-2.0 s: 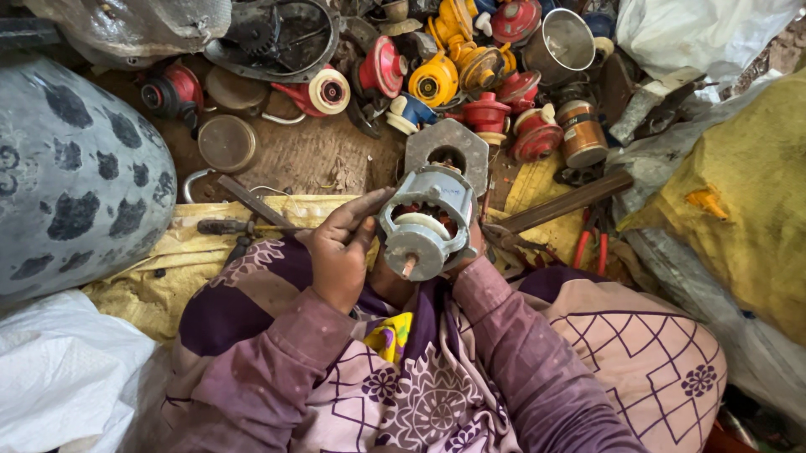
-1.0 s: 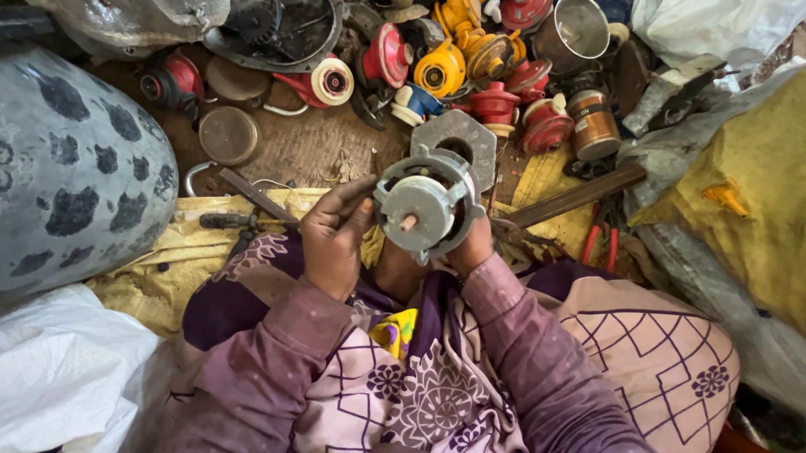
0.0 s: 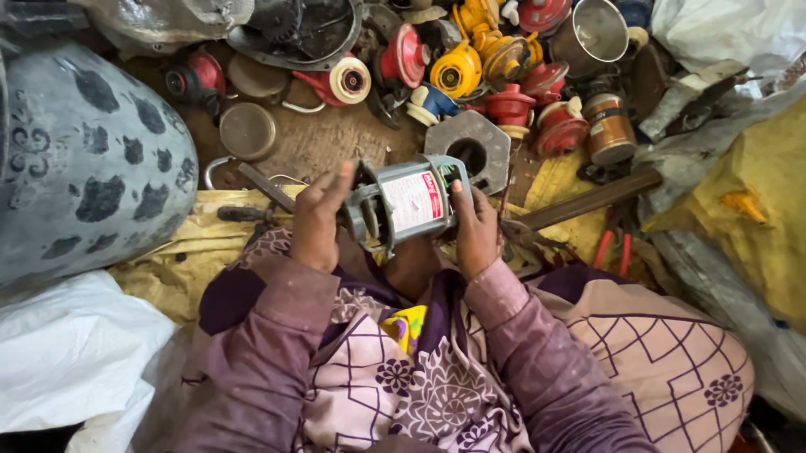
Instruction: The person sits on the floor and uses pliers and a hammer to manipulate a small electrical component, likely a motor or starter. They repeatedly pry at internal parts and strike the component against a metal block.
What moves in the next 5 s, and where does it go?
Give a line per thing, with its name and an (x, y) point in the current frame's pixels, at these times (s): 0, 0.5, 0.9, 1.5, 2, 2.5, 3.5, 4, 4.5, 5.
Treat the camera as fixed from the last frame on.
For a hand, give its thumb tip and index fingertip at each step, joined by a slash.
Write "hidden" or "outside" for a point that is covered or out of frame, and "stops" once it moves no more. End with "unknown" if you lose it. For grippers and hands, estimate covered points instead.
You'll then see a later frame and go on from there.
small grey electric motor: (405, 201) (389, 201) (375, 218) (389, 223) (396, 223) (394, 227) (408, 231) (416, 229) stops
large red-handled pliers: (539, 245) (539, 245) (539, 245) (539, 245) (536, 231) (598, 214) (488, 339) (477, 295) (481, 283) (475, 277)
left hand: (341, 176)/(346, 158) (340, 163)/(357, 172) (331, 170)/(335, 200) (407, 188)/(402, 178) (420, 214)/(397, 185) (421, 240)/(394, 192) (429, 203)/(422, 179) (431, 205)/(429, 174) (436, 204)/(431, 173) (437, 201)/(434, 172)
right hand: (458, 187)/(444, 187) (429, 201)/(440, 169) (415, 227)/(417, 183) (443, 235)/(443, 193) (539, 239)/(553, 233) (591, 219)/(608, 212) (487, 347)/(499, 375) (469, 296)/(477, 323) (473, 271)/(492, 305) (469, 262)/(478, 289)

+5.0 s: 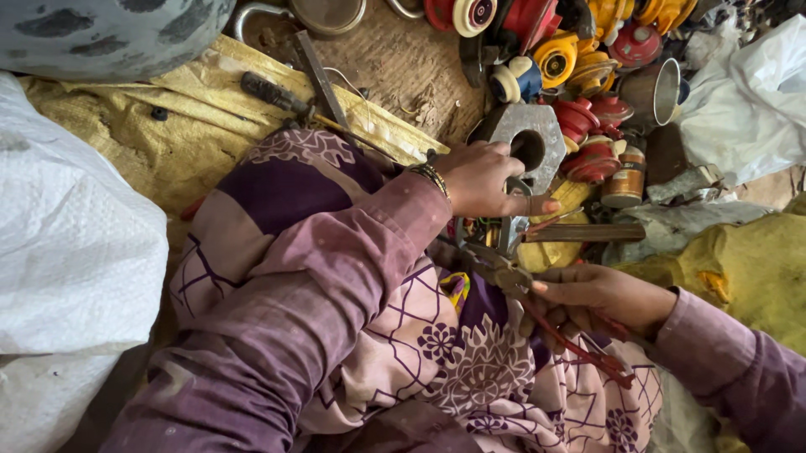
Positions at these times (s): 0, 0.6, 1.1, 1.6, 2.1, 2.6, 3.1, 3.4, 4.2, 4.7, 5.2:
small grey electric motor: (489, 224) (489, 225) (487, 225) (490, 224) (487, 225) (489, 224) (489, 224) (488, 223) (487, 227) (488, 219) (486, 192)
large red-handled pliers: (531, 297) (533, 298) (515, 281) (533, 313) (535, 314) (533, 301) (530, 295) (531, 292) (505, 271) (522, 301) (550, 319)
left hand: (546, 216)/(514, 177) (548, 217)/(514, 180) (548, 215)/(514, 180) (552, 205)/(513, 180) (549, 202)/(514, 173) (550, 203)/(513, 175) (550, 205)/(510, 177) (550, 206)/(511, 176) (546, 191)/(500, 187) (514, 262)/(525, 180) (524, 205)/(483, 163)
right hand: (541, 283)/(526, 308) (543, 290)/(522, 312) (520, 280)/(531, 322) (532, 328)/(521, 331) (543, 305)/(521, 322) (545, 295)/(541, 326) (541, 287)/(537, 319) (535, 281)/(528, 315) (501, 286)/(532, 304) (530, 329)/(531, 328) (571, 333)/(551, 346)

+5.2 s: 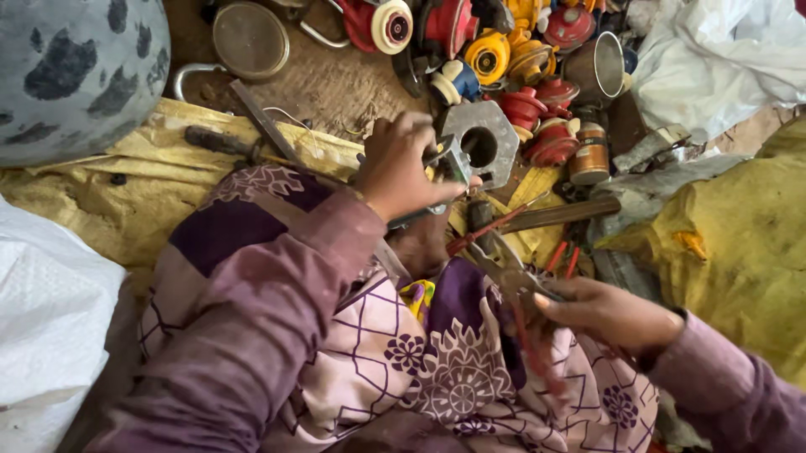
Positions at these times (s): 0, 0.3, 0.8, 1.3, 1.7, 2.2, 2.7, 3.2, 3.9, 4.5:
small grey electric motor: (431, 180) (434, 185) (440, 210) stops
large red-handled pliers: (519, 292) (513, 268) (504, 304) (494, 269) (490, 261) (489, 257) (489, 254) (487, 252) (479, 241) (492, 244)
left hand: (469, 186)/(423, 153) (470, 162)/(448, 140) (480, 203)/(468, 176) (487, 200)/(468, 173) (491, 184)/(466, 178) (490, 184)/(466, 177) (491, 182)/(463, 176) (494, 182)/(454, 183) (483, 179)/(456, 175) (486, 179)/(461, 170)
right hand: (540, 301)/(527, 319) (529, 269)/(509, 287) (511, 309)/(525, 326) (498, 282)/(516, 285) (495, 276)/(517, 281) (493, 270)/(505, 280) (491, 263)/(507, 282) (488, 255)/(501, 281) (478, 256)/(517, 275) (501, 265)/(516, 259)

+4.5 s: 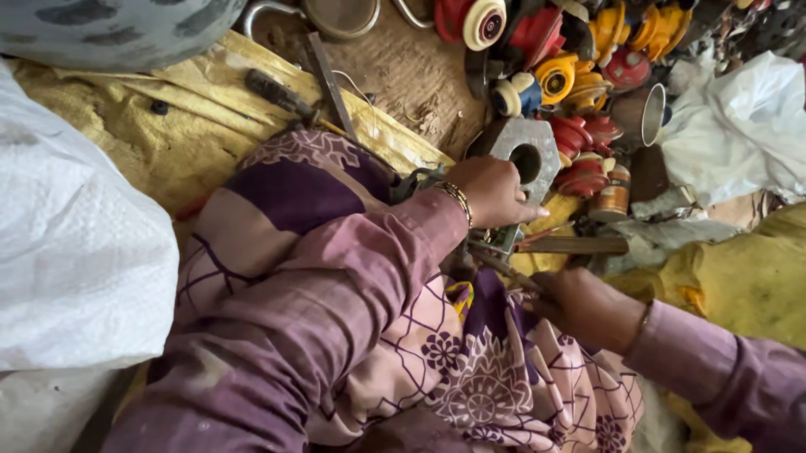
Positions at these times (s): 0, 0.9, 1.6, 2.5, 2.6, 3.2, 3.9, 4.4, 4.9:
small grey electric motor: (486, 233) (487, 233) (483, 230) (479, 234) (481, 233) (474, 241) (469, 239) (468, 240) (468, 249)
large red-handled pliers: (519, 281) (524, 299) (512, 280) (502, 293) (496, 305) (594, 293) (568, 268) stops
long red-handled screwdriver: (538, 235) (538, 235) (538, 235) (538, 235) (538, 235) (538, 235) (545, 258) (577, 239) (599, 244)
left hand: (540, 219)/(512, 202) (542, 218)/(508, 206) (537, 216)/(504, 210) (538, 221)/(504, 208) (541, 226)/(510, 212) (524, 228)/(486, 211) (523, 182)/(477, 197) (524, 192)/(472, 207) (533, 223)/(501, 217)
right hand: (528, 305)/(542, 302) (533, 316)/(533, 327) (515, 278)/(543, 322) (496, 319)/(512, 326) (491, 334)/(505, 332) (588, 321)/(620, 308) (494, 264)/(493, 263) (517, 249)/(530, 249) (562, 273)/(546, 268)

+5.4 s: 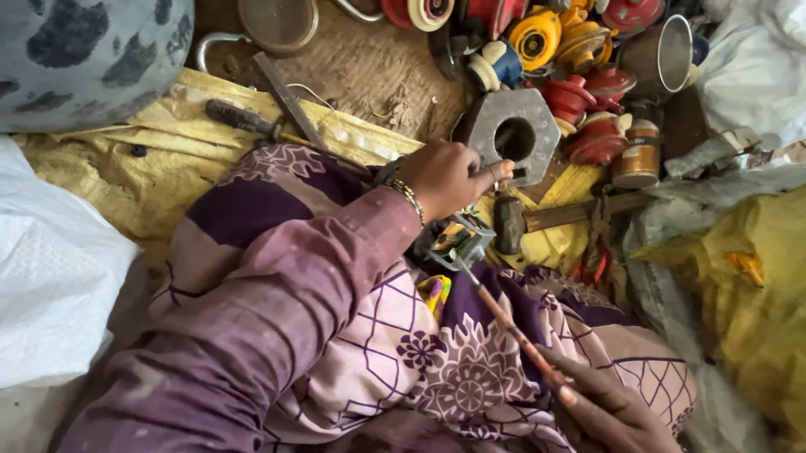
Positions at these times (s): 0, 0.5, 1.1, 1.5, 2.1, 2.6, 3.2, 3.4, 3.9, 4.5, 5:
long red-handled screwdriver: (510, 325) (506, 320) (535, 308) (528, 309) (524, 308) (525, 306) (531, 306) (521, 291) (535, 302) (546, 319) (521, 328)
left hand: (508, 172)/(460, 188) (505, 163)/(472, 176) (507, 170)/(465, 176) (507, 172)/(465, 178) (506, 171)/(467, 174) (504, 172)/(466, 176) (504, 176)/(467, 175) (494, 172)/(467, 170) (507, 173)/(475, 171) (482, 169)/(463, 170) (476, 152)/(455, 158)
right hand: (569, 400)/(552, 364) (570, 381)/(544, 351) (596, 354)/(573, 321) (589, 354)/(564, 322) (595, 358)/(565, 323) (595, 355)/(566, 326) (582, 350)/(557, 305) (588, 334)/(566, 274) (595, 340)/(554, 312) (578, 357)/(542, 322) (537, 375)/(534, 331)

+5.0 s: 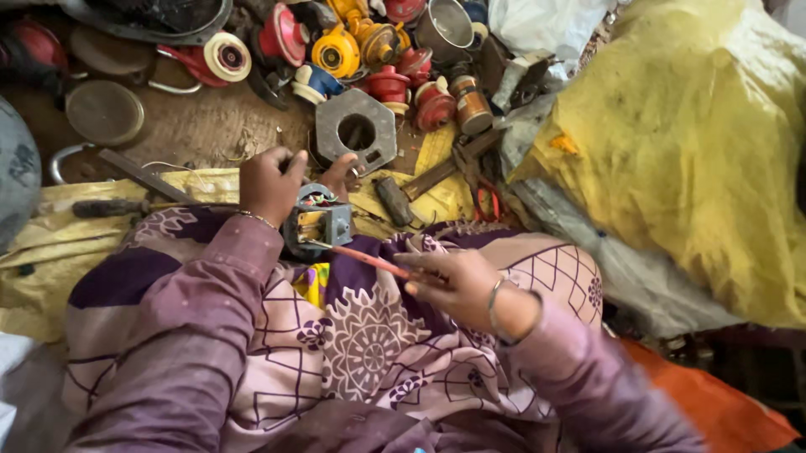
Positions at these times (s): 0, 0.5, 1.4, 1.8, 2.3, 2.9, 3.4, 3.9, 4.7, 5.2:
long red-handled screwdriver: (375, 262) (412, 307) (412, 307) (414, 224) (408, 237) (441, 227) hidden hidden (438, 230) (438, 230)
small curved wire-like piece: hidden hidden hidden hidden hidden (477, 242) (446, 214) (441, 233) (472, 194) hidden
left hand: (305, 154)/(295, 167) (280, 181)/(275, 189) (462, 263)/(457, 256) (468, 274)/(463, 266) (472, 274)/(472, 270) (459, 251)/(465, 245) (429, 231)/(425, 231) (440, 236)/(436, 235) (526, 344)/(538, 327) (533, 351)/(528, 344)
right hand: (415, 293)/(403, 262) (441, 263)/(445, 229) (441, 191)/(450, 164) (429, 205)/(423, 181) (425, 209)/(396, 198) (414, 239)/(390, 233) (492, 185)/(451, 180) (455, 228)/(446, 210) (502, 183)/(486, 173) (492, 192)/(505, 169)

